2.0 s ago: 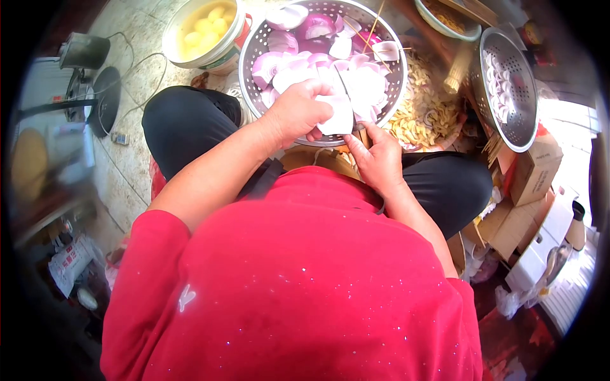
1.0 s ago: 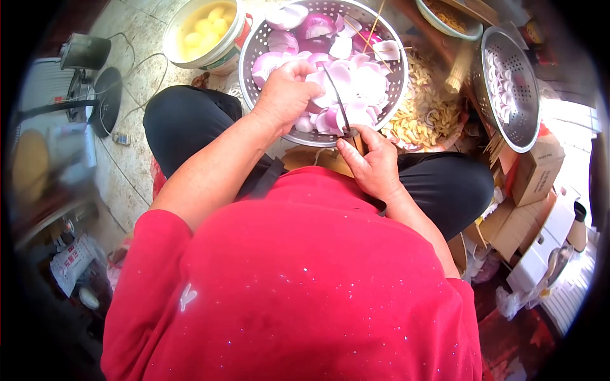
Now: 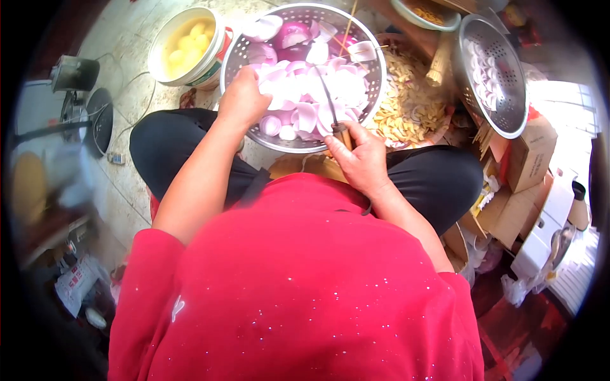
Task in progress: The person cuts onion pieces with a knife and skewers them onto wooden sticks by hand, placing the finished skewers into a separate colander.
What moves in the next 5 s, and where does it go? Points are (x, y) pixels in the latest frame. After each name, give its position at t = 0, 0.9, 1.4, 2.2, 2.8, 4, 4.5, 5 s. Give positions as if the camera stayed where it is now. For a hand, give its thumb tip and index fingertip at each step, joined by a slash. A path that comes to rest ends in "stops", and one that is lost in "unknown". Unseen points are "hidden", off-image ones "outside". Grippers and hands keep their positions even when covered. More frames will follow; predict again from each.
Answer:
knife with wooden handle: (333, 110) (316, 123) (318, 128) (329, 127) (319, 113) stops
pale onion piece: (270, 84) (263, 94) (293, 96) (305, 98) (303, 86) (310, 106) hidden hidden
left hand: (264, 95)/(252, 78) (258, 90)/(262, 76) (282, 102)/(281, 82) (294, 101)/(299, 85) (296, 89)/(292, 78) (310, 106)/(305, 100) (271, 112)/(274, 102) (284, 85)/(286, 74)
right hand: (330, 138)/(337, 128) (323, 158)/(330, 139) (329, 161)/(336, 144) (331, 156)/(337, 139) (321, 146)/(330, 129) (319, 148)/(322, 135) (319, 144)/(322, 134) (322, 146)/(328, 133)

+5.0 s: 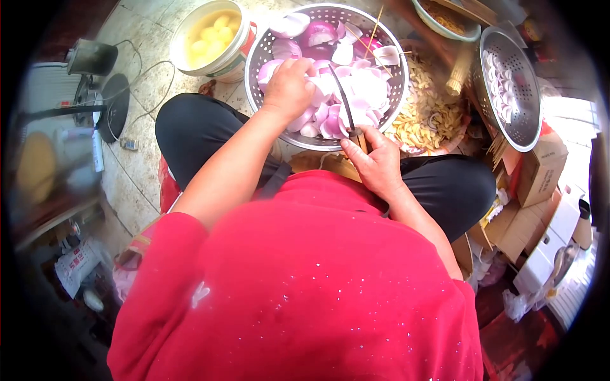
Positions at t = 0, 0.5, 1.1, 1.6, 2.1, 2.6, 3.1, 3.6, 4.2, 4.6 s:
knife with wooden handle: (349, 111) (337, 120) (338, 124) (343, 117) (338, 118) (337, 116) (333, 111) (343, 110) (339, 117) (340, 116)
pale onion piece: (320, 86) (323, 94) (324, 94) (327, 113) (318, 95) (318, 107) (315, 118) hidden hidden hidden
pale onion piece: hidden hidden hidden hidden hidden (268, 74) (268, 74) (286, 65) (307, 90) (311, 98)
left hand: (309, 82)/(313, 71) (314, 90)/(313, 78) (317, 91)/(312, 84) (331, 106)/(327, 98) (319, 94)/(312, 80) (321, 101)/(317, 91) (315, 115)/(314, 104) (288, 63)/(288, 50) (312, 87)/(312, 80) (316, 98)/(318, 89)
right hand: (345, 144)/(351, 132) (338, 152)/(347, 135) (339, 150)/(348, 136) (341, 147)/(348, 136) (339, 151)/(347, 133) (336, 149)/(345, 131) (331, 144)/(338, 129) (339, 143)/(345, 128) (340, 147)/(348, 129) (341, 151)/(350, 131)

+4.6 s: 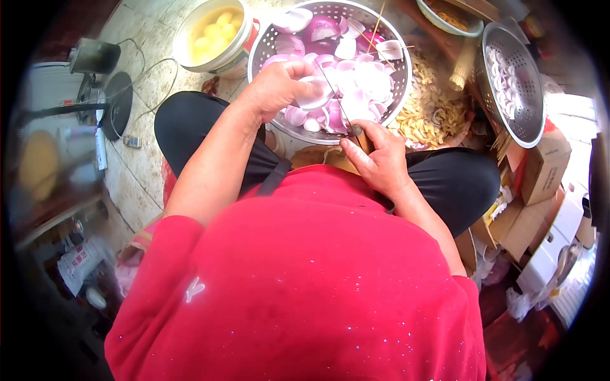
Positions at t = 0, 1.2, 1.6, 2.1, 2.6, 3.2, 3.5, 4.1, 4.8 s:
knife with wooden handle: (343, 109) (468, 130) (418, 112) (354, 110) (348, 107) (380, 88) (405, 72) (491, 99) (525, 155)
pale onion piece: (314, 91) (445, 114) (387, 79) (339, 78) (323, 99) (334, 109) (333, 103) (339, 87) (333, 90)
left hand: (319, 91)/(321, 83) (438, 114)/(437, 100) (380, 74)/(375, 70) (336, 76)/(333, 74) (328, 96)/(327, 94) (337, 109)/(337, 101) (335, 103)/(339, 93) (335, 89)/(335, 80) (331, 92)/(334, 77)
right hand: (344, 144)/(353, 124) (446, 134)/(449, 135) (397, 137)/(406, 126) (349, 144)/(358, 130) (345, 136)/(353, 128) (381, 118)/(386, 104) (412, 103)/(422, 92) (489, 122)/(496, 115) (514, 156)/(514, 157)

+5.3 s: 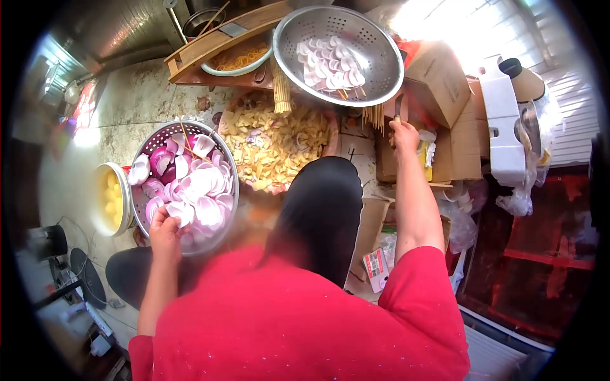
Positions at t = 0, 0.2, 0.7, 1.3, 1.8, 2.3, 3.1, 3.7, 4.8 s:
wooden skewer with onion: (203, 146) (203, 146) (203, 146) (203, 146) (203, 145) (212, 157) (209, 210) (212, 216) (205, 206)
pale onion piece: (180, 213) (181, 213) (177, 202) (175, 206) (159, 197) (158, 198) (149, 199) (156, 195) (190, 213)
left hand: (175, 219)/(173, 206) (178, 220)/(176, 206) (176, 203)/(174, 195) (171, 207)/(169, 197) (159, 199)/(156, 191) (156, 201)/(156, 191) (147, 203)/(146, 195) (154, 200)/(154, 191) (190, 216)/(185, 211)
right hand: (391, 121)/(393, 121) (391, 116)/(396, 114) (395, 101)/(403, 99) (357, 124)/(358, 120) (216, 131)/(204, 125) (226, 146)/(226, 143) (237, 233)/(237, 227) (236, 245)/(235, 239) (225, 239)/(225, 236)

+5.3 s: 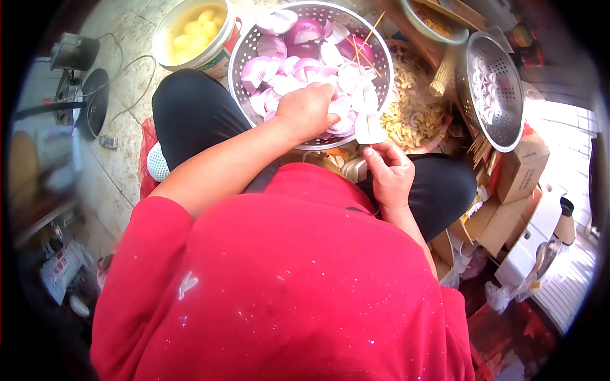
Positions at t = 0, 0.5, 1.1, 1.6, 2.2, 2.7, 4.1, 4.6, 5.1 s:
wooden skewer with onion: (365, 102) (334, 110) (329, 119) (332, 121) (334, 118) (364, 104) (342, 112) (336, 113) (337, 110)
pale onion piece: (365, 99) (337, 116) (332, 122) (334, 123) (335, 119) (363, 103) (344, 116) (337, 118) (339, 119)
pale onion piece: (337, 108) (296, 50) (292, 49) (310, 64) (324, 91) (359, 80) (332, 91) (326, 92) (331, 94)
pale onion piece: hidden hidden hidden hidden hidden (280, 58) (304, 42) (306, 46) (322, 58)
left hand: (334, 117)/(329, 99) (297, 52)/(299, 46) (290, 54)/(289, 44) (306, 66)/(304, 54) (316, 91)/(313, 81) (288, 44)/(286, 38) (299, 42)/(300, 36) (305, 43)/(307, 40) (314, 59)/(309, 50)
right hand: (367, 150)/(368, 147) (352, 165)/(354, 158) (349, 171)/(349, 163) (345, 172)/(347, 165) (346, 168)/(345, 161) (364, 154)/(366, 150) (357, 165)/(358, 158) (352, 167)/(353, 160) (348, 168)/(348, 159)

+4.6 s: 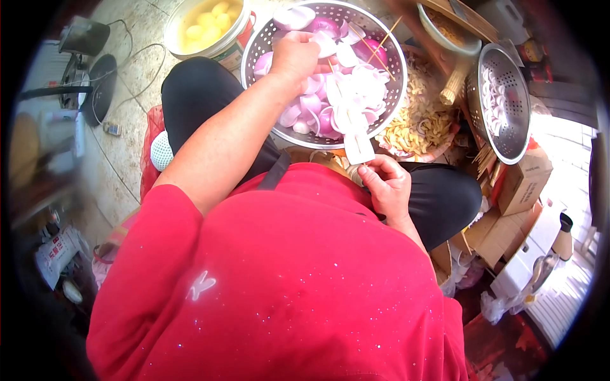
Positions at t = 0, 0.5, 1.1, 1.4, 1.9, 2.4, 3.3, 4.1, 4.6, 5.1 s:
wooden skewer with onion: (349, 114) (351, 111) (351, 109) (356, 102) (347, 104) (347, 100) (353, 108) (516, 126) (503, 117) (510, 107)
pale onion piece: (340, 92) (346, 94) (346, 92) (352, 88) (343, 87) (342, 82) (337, 90) hidden hidden hidden
pale onion piece: (323, 45) (338, 57) (341, 59) (347, 59) (337, 59) (336, 56) (327, 64) hidden hidden hidden
left hand: (322, 42)/(324, 39) (330, 58)/(325, 48) (335, 63)/(332, 55) (352, 72)/(352, 69) (348, 87)/(351, 81) (347, 78)/(351, 77) (326, 62)/(331, 59) (322, 66)/(323, 61) (324, 70)/(323, 64) (335, 66)/(336, 61)
right hand: (362, 169)/(363, 162) (357, 169)/(358, 161) (355, 164)/(355, 158) (358, 156)/(358, 151) (352, 157)/(350, 154) (354, 154)/(351, 149) (355, 161)/(350, 157) (507, 133)/(505, 132) (494, 129)/(491, 129) (457, 88)/(455, 82)

